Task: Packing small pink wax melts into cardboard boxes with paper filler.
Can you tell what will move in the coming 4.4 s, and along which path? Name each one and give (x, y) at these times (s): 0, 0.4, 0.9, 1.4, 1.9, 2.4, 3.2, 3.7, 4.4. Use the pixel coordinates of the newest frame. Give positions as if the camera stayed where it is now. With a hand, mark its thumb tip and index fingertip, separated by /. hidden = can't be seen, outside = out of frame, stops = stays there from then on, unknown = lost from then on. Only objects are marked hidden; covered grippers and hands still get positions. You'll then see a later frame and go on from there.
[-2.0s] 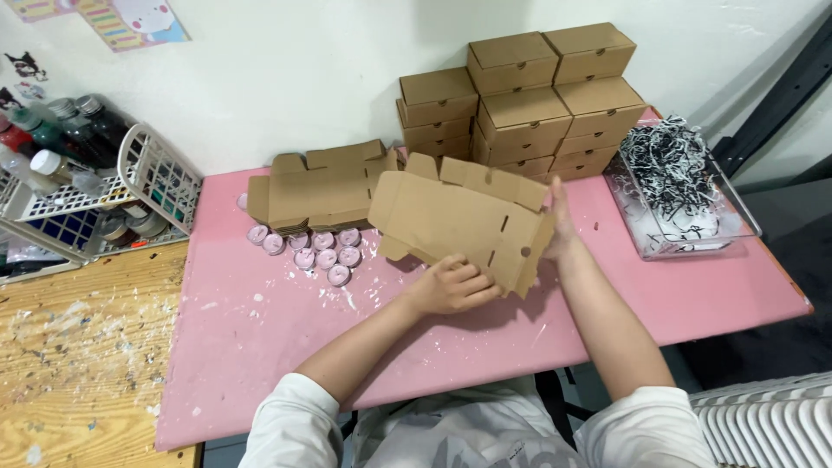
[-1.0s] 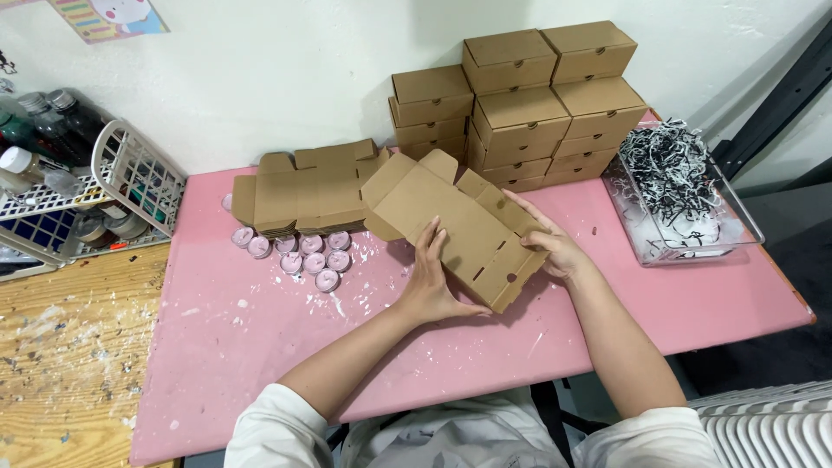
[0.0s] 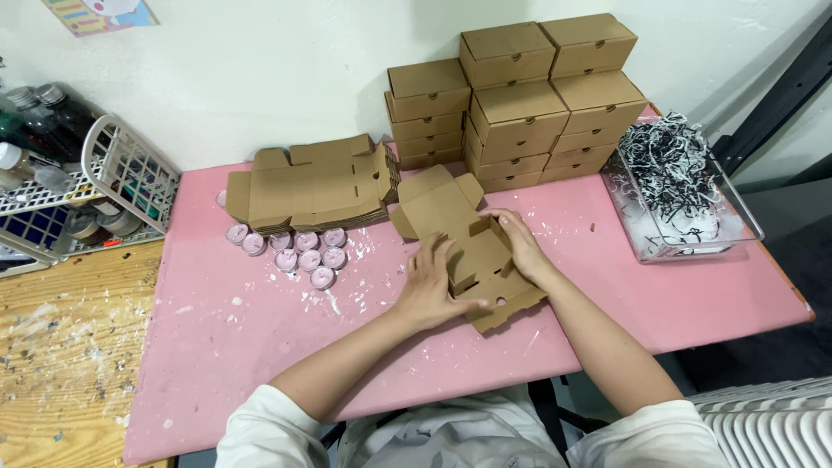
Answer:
brown cardboard box: (468, 254) (467, 257) (458, 250) (448, 240) (448, 238) (461, 243) (500, 228) (500, 223) (504, 214)
left hand: (485, 308)/(449, 238) (473, 334)/(450, 241) (463, 330)/(446, 247) (452, 294)/(441, 250) (453, 295)/(445, 287) (452, 314)/(450, 299) (482, 274)/(483, 254) (481, 270)/(477, 256) (476, 264)/(486, 227)
right hand: (504, 217)/(484, 215) (497, 222)/(482, 218) (490, 235)/(473, 223) (485, 244)/(479, 224) (483, 288)/(485, 279) (504, 217)/(498, 205) (529, 211)/(534, 192) (536, 201)/(536, 192) (615, 174)/(652, 149)

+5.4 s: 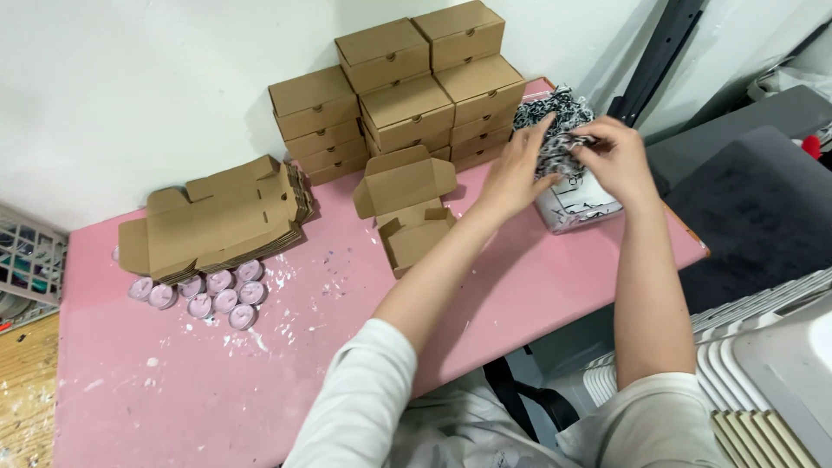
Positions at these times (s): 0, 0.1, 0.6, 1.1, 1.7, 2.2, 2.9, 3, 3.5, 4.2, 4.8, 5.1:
brown cardboard box: (410, 218) (410, 218) (410, 218) (410, 218) (410, 218) (410, 218) (410, 218) (410, 218) (410, 218) (405, 227) (399, 229) (394, 233)
clump of black and white paper filler: (562, 152) (564, 143) (494, 135) (396, 180) (382, 202) (397, 230) (410, 234) (404, 239) (400, 241) (395, 251) stops
left hand: (561, 178)/(550, 116) (559, 156)/(561, 129) (474, 133)/(481, 129) (391, 172)/(396, 170) (383, 197)/(391, 187) (390, 222)/(392, 210) (409, 251)/(405, 214) (401, 233)/(404, 224) (383, 229)/(382, 220) (377, 234)/(375, 232) (368, 227)/(374, 226) (380, 228)/(380, 226)
right hand: (574, 147)/(575, 133) (566, 147)/(578, 122) (580, 170)/(584, 161) (481, 208)/(489, 123) (581, 162)/(589, 130) (434, 215)/(420, 206) (438, 223)/(430, 212) (432, 221)/(423, 211) (433, 243)/(422, 233) (429, 224)/(437, 217) (426, 226)/(430, 222) (427, 219)/(428, 214)

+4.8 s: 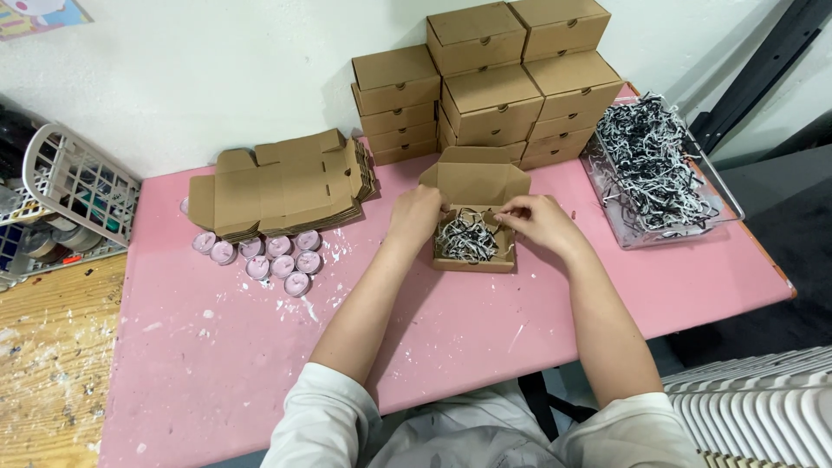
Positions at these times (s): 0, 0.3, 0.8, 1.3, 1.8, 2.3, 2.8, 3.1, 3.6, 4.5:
clump of black and white paper filler: (467, 238) (467, 238) (472, 245) (481, 253) (498, 246) (464, 242) stops
small clear plastic bag: hidden hidden hidden hidden hidden (649, 192) (603, 172) (519, 178) (439, 196) (435, 240)
left hand: (435, 210)/(441, 210) (450, 213)/(449, 211) (478, 225)/(473, 220) (483, 249)/(481, 241) (509, 256)/(503, 235) (613, 229)/(613, 183) (585, 169)/(583, 162) (491, 172)/(491, 169) (409, 184)/(413, 178) (429, 227)/(416, 223)
right hand: (498, 219)/(501, 215) (503, 211)/(504, 206) (558, 181)/(560, 176) (643, 167)/(641, 155) (637, 207)/(651, 196) (655, 201)/(659, 192) (668, 186)/(665, 196) (584, 198)/(574, 185) (459, 232)/(460, 231) (449, 242)/(456, 216)

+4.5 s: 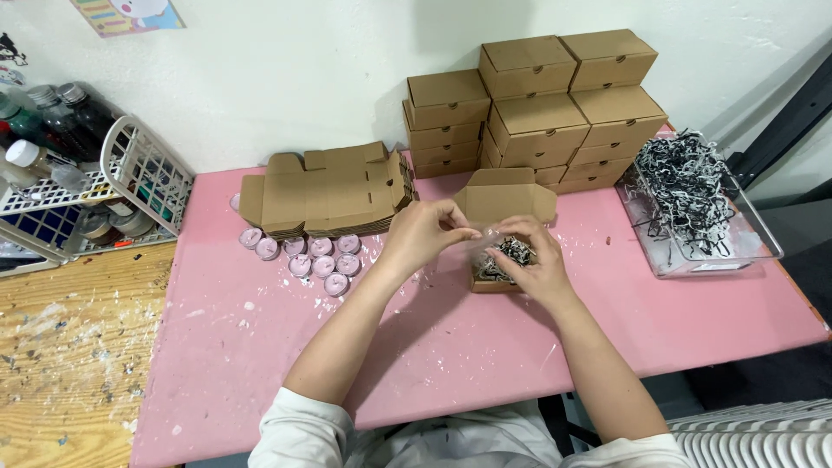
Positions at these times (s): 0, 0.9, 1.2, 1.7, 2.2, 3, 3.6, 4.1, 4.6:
small clear plastic bag: (478, 250) (477, 275) (479, 281) (462, 253) (396, 199) (404, 191) (408, 203) (454, 276) (467, 274)
pink wax melt: (348, 264) (348, 264) (348, 264) (348, 264) (348, 264) (355, 264) (457, 230) (485, 213) (473, 231)
left hand: (474, 237)/(461, 232) (477, 257)/(475, 246) (476, 267)/(479, 257) (453, 237)/(453, 233) (393, 193)/(385, 187) (386, 184)/(380, 180) (394, 196)/(386, 194) (437, 248)/(437, 247) (463, 266)/(463, 260)
right hand: (490, 253)/(501, 228) (493, 257)/(495, 247) (491, 271)/(495, 261) (488, 285)/(484, 285) (453, 285)/(452, 278) (354, 282)/(367, 254) (463, 249)/(454, 220) (497, 227)/(492, 201) (490, 239)/(482, 216)

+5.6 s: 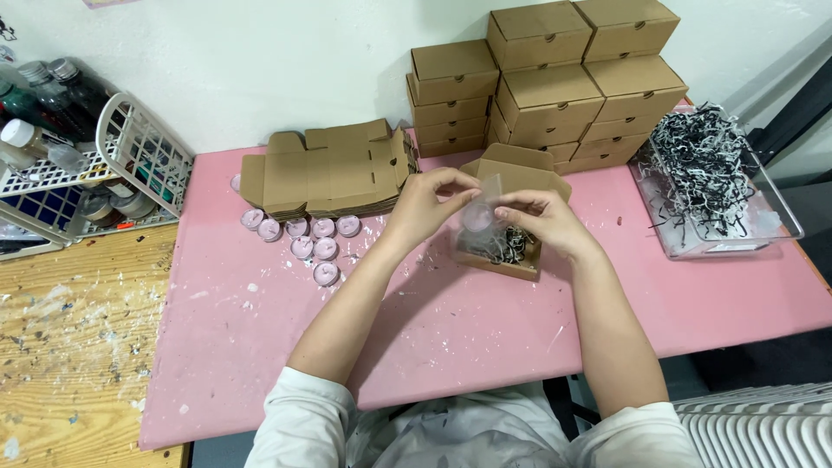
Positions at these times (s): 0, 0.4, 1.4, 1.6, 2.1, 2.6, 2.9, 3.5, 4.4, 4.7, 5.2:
small clear plastic bag: (478, 217) (494, 204) (505, 225) (503, 239) (503, 242) (506, 243) (500, 236) stops
pink wax melt: (477, 217) (487, 208) (505, 229) (501, 244) (500, 248) (505, 249) (499, 240) stops
left hand: (475, 196)/(477, 191) (468, 182)/(459, 162) (479, 271)/(453, 197) (481, 273)/(455, 199) (489, 277)/(459, 204) (491, 282)/(463, 208) (491, 282)/(461, 208) (491, 281)/(464, 211) (487, 260)/(446, 201) (485, 257)/(445, 201) (483, 255)/(443, 208)
right hand: (499, 216)/(491, 207) (503, 206)/(498, 194) (515, 205)/(512, 200) (503, 222)/(502, 217) (524, 255)/(525, 220) (530, 216)/(533, 211) (537, 208)/(517, 198) (553, 204)/(553, 204) (531, 209)/(530, 213) (542, 203)/(526, 213) (531, 205)/(529, 197)

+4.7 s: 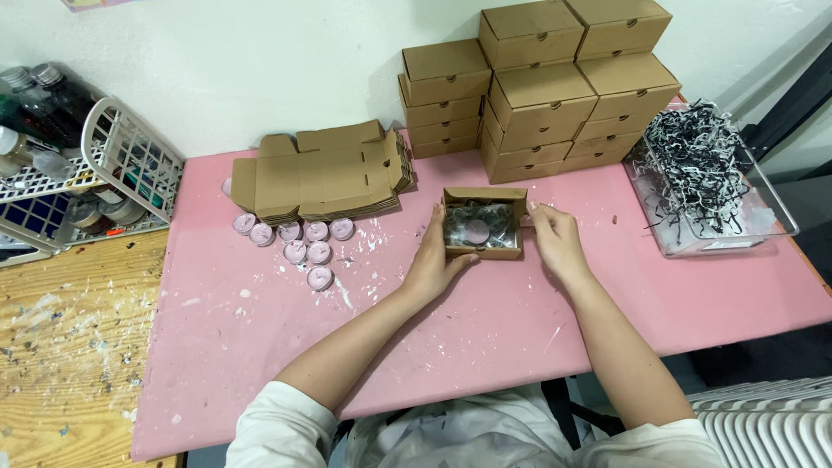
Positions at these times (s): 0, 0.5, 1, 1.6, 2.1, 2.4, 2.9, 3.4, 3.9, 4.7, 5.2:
brown cardboard box: (484, 224) (482, 226) (478, 225) (476, 223) (461, 208) (459, 202) (459, 182) (458, 169) (462, 169) (462, 169) hidden
flat cardboard box blank: (317, 169) (317, 169) (317, 169) (317, 169) (317, 169) (317, 169) (317, 169) (322, 176) (323, 175) (323, 154) (460, 140)
left hand: (477, 259)/(436, 204) (476, 257)/(435, 211) (458, 232)/(445, 206) (473, 249)/(446, 217) (458, 231)/(436, 204) (436, 198)/(430, 184) (416, 185)/(409, 173) (406, 184)/(401, 180) (400, 178)/(392, 180) (367, 137)/(361, 129) (509, 221)/(506, 209)
right hand: (532, 204)/(517, 214) (522, 206)/(519, 199) (508, 234)/(505, 209) (501, 255)/(497, 218) (498, 235)/(491, 211) (481, 244)/(470, 214) (474, 231)/(462, 193) (465, 218)/(453, 182) (439, 216)/(432, 183) (400, 242)/(407, 186) (501, 219)/(498, 212)

